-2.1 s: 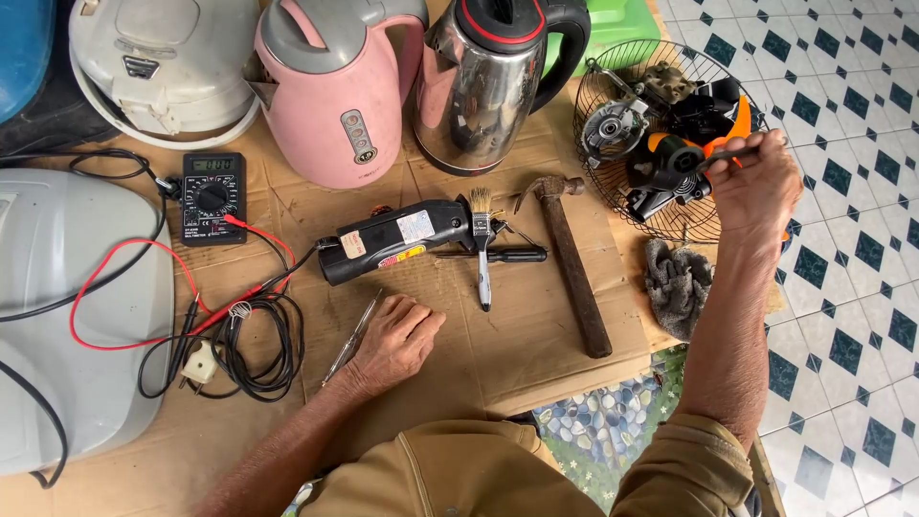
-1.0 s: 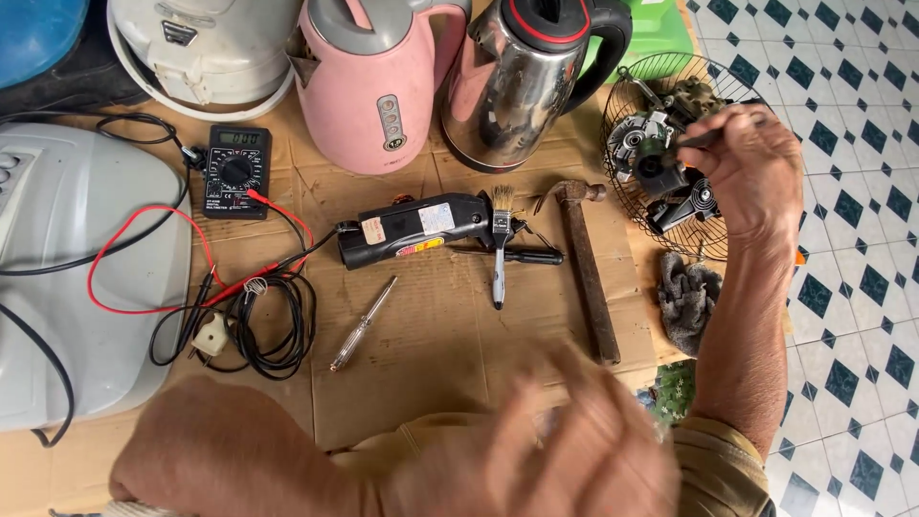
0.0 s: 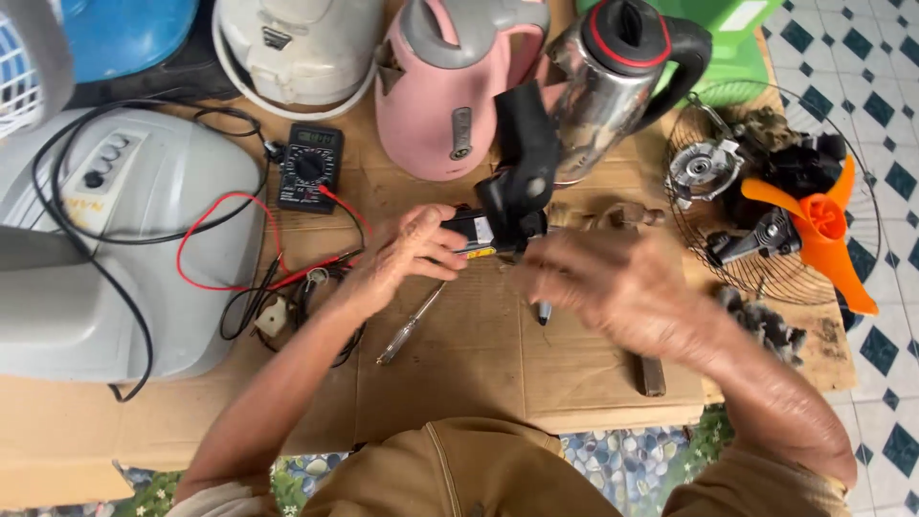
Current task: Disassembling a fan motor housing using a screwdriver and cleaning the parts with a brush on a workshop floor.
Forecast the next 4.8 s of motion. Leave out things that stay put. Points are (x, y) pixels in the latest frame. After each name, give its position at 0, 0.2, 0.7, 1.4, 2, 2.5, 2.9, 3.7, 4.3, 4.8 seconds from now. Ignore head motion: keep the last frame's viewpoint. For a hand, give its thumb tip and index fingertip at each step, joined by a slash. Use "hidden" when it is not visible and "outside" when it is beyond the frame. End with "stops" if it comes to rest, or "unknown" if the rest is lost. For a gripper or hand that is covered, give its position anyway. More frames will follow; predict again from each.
black plastic fan neck joint: (523, 165) (462, 224) (477, 247) (469, 268) (475, 263) (481, 267) (477, 265) (462, 276) (472, 277) (436, 251)
small paintbrush: (546, 294) (546, 294) (546, 294) (546, 294) (546, 294) (551, 260) (566, 255) (592, 282) (543, 312) (542, 314)
left hand: (431, 212)/(459, 215) (451, 234)/(461, 223) (491, 309)/(478, 248) (487, 314)/(445, 246) (481, 303)/(450, 241) (470, 302)/(459, 245) (469, 303)/(448, 237) (441, 297)/(411, 242) (453, 299)/(417, 244) (419, 272)/(389, 229)
right hand: (553, 270)/(525, 274) (494, 323)/(492, 319) (498, 349)/(491, 340) (487, 335)/(478, 329) (492, 328)/(484, 326) (549, 310)/(548, 305) (574, 294)/(585, 293) (625, 322)/(619, 312) (565, 328)/(566, 308) (573, 273)/(574, 266)

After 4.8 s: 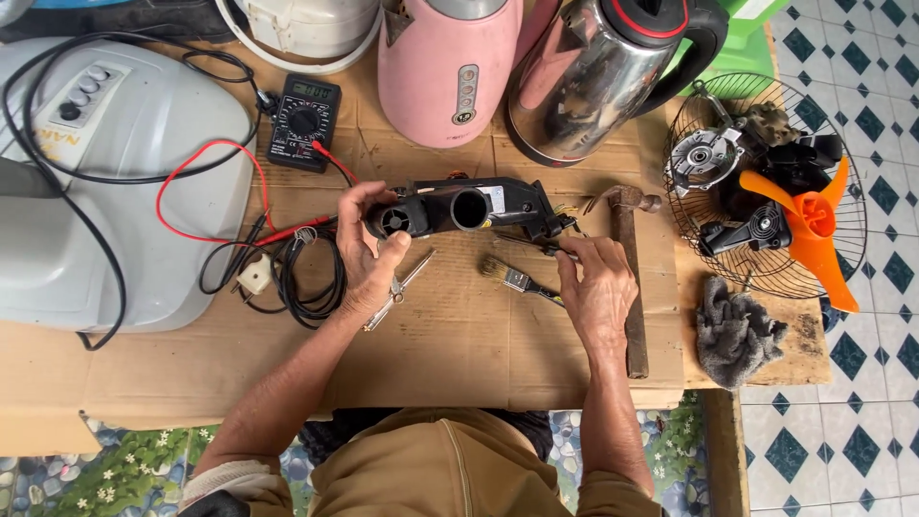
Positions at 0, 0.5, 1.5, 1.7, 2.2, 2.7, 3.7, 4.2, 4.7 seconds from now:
black plastic fan neck joint: (428, 214) (428, 227) (474, 255) (462, 254) (460, 256) (449, 254) (443, 244) (455, 247) (456, 251)
black-handled screwdriver: (553, 250) (553, 250) (560, 253) (568, 261) (557, 284) (471, 300) (446, 288) (501, 250) (531, 234)
clear-handled tester screwdriver: (398, 292) (385, 300) (468, 319) stops
left hand: (409, 234)/(380, 188) (402, 239)/(383, 174) (455, 273)/(440, 228) (443, 276)/(422, 237) (447, 274)/(417, 231) (451, 275)/(425, 234) (458, 266)/(433, 219) (453, 262)/(429, 217) (450, 266)/(427, 224)
right hand: (565, 250)/(566, 243) (397, 315)/(370, 307) (588, 275)/(592, 252) (594, 278)/(603, 261) (584, 308)/(593, 276) (474, 305)/(452, 290) (451, 288)/(442, 271) (518, 260)/(528, 238) (565, 223)/(575, 201)

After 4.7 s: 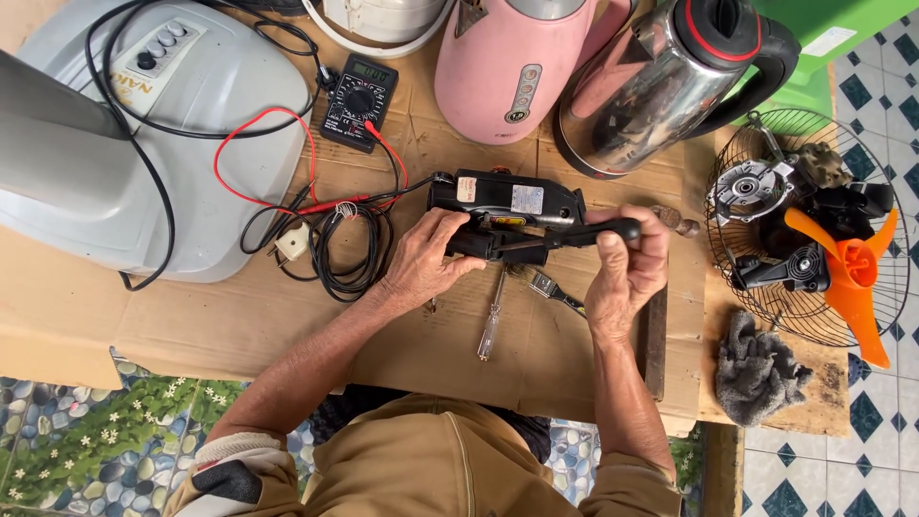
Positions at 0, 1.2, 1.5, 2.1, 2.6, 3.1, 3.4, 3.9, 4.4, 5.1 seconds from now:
black-handled screwdriver: (579, 236) (547, 270) (563, 252) (565, 250) (602, 249) (570, 247) (578, 253) (593, 251) (573, 258) (569, 279)
left hand: (484, 260)/(468, 215) (484, 259)/(466, 217) (482, 259)/(465, 217) (490, 265)/(472, 223) (488, 265)/(470, 225) (488, 265)/(470, 226) (488, 265)/(470, 225) (486, 272)/(475, 219) (482, 271)/(465, 213) (486, 263)/(507, 199)
right hand: (612, 230)/(625, 210) (559, 268)/(577, 259) (576, 259)/(589, 247) (599, 250)/(607, 237) (639, 255)/(639, 244) (599, 247)/(601, 241) (623, 249)/(620, 242) (630, 263)/(632, 250) (611, 264)/(616, 256) (587, 297)/(587, 280)

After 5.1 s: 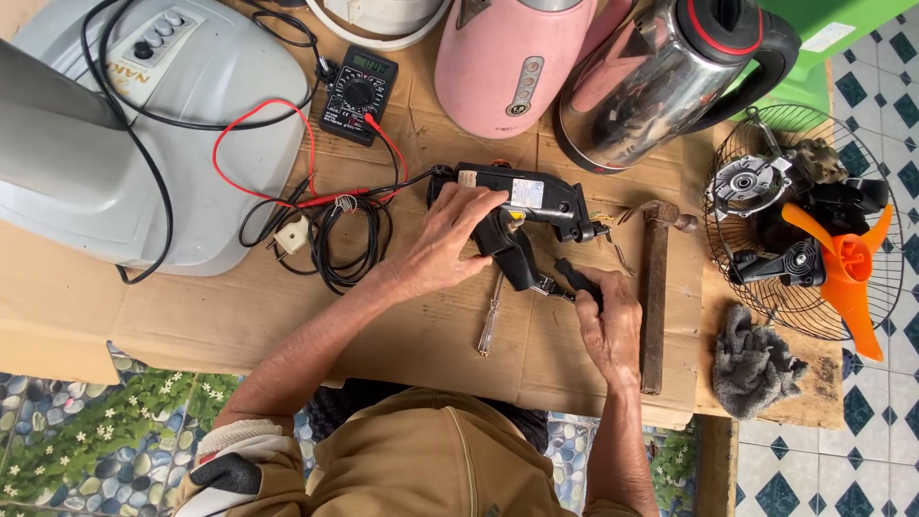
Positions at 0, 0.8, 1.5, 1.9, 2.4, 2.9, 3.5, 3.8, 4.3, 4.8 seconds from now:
black plastic fan neck joint: (504, 244) (512, 233) (507, 227) (506, 218) (504, 220) (500, 221) (497, 219) (494, 223) (493, 211) (477, 229)
black-handled screwdriver: (569, 273) (592, 293) (608, 279) (602, 284) (550, 276) (550, 280) (577, 272) (543, 266) (527, 271) (552, 283)
left hand: (486, 256)/(509, 191) (502, 242)/(526, 146) (502, 235)/(532, 151) (501, 232)/(539, 157) (501, 232)/(536, 154) (499, 233)/(532, 155) (493, 233)/(526, 160) (491, 232)/(519, 178) (511, 219)/(473, 211) (456, 219)/(461, 209)
right hand: (587, 291)/(588, 274) (604, 322)/(616, 292) (610, 313)/(613, 292) (600, 309)/(618, 282) (565, 305)/(574, 282) (570, 314)/(580, 288) (575, 307)/(584, 286) (544, 293)/(544, 276) (518, 294)/(535, 268) (552, 310)/(559, 288)

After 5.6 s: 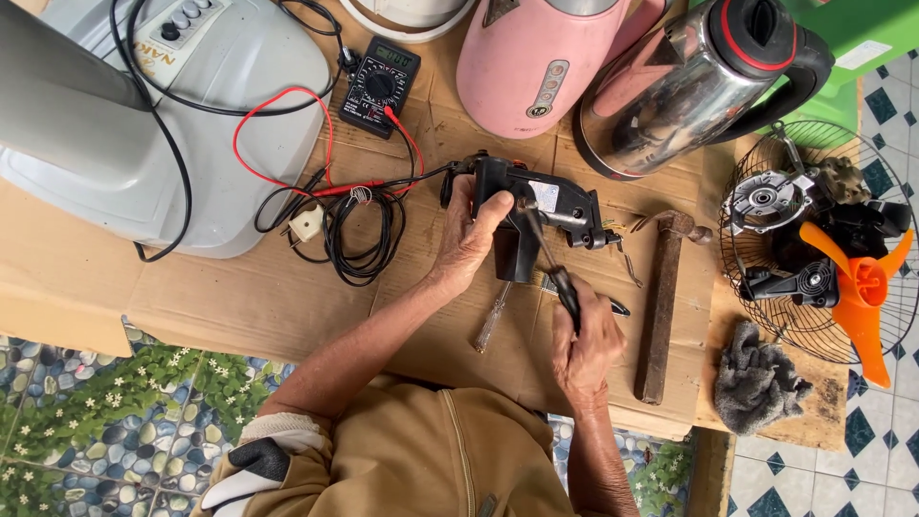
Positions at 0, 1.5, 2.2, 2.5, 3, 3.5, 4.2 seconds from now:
black plastic fan neck joint: (511, 223) (513, 205) (511, 203) (510, 201) (512, 207) (512, 201) (513, 209)
black-handled screwdriver: (561, 280) (576, 261) (617, 272) (590, 257) (620, 276) (648, 284) (603, 282)
left hand: (509, 193)/(493, 194) (513, 166)/(495, 163) (518, 169)/(496, 161) (512, 166)/(491, 161) (515, 174)/(493, 165) stops
right hand: (565, 310)/(578, 287) (579, 287)/(592, 263) (608, 303)/(623, 274) (593, 280)/(603, 263) (612, 301)/(626, 278) (627, 308)/(652, 286) (590, 310)/(607, 281)

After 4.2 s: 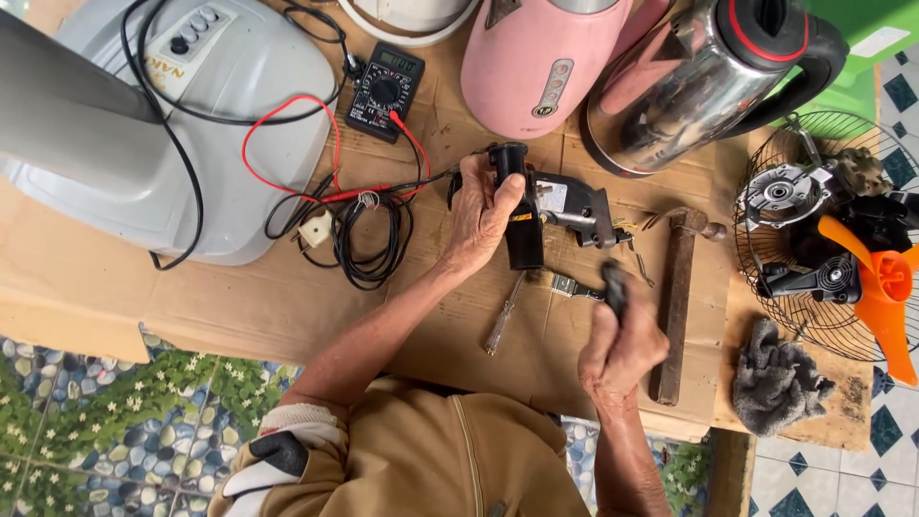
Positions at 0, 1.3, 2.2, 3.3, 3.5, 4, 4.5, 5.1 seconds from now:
black plastic fan neck joint: (520, 208) (452, 252) (450, 288) (520, 206) (522, 204) (518, 204) (518, 204) (506, 230)
black-handled screwdriver: (613, 280) (560, 284) (567, 300) (605, 306) (608, 313) (578, 286) (552, 294) (588, 289)
left hand: (523, 174)/(504, 164) (441, 230)/(482, 209) (438, 281)/(499, 273) (501, 179)/(493, 187) (501, 174)/(488, 188) (501, 187)/(496, 190) (500, 187)/(490, 198) (498, 221)/(495, 219)
right hand: (600, 308)/(617, 279) (562, 306)/(573, 279) (574, 322)/(585, 295) (603, 336)/(609, 312) (600, 342)/(612, 316) (575, 310)/(604, 291) (557, 316)/(580, 309) (590, 317)/(618, 310)

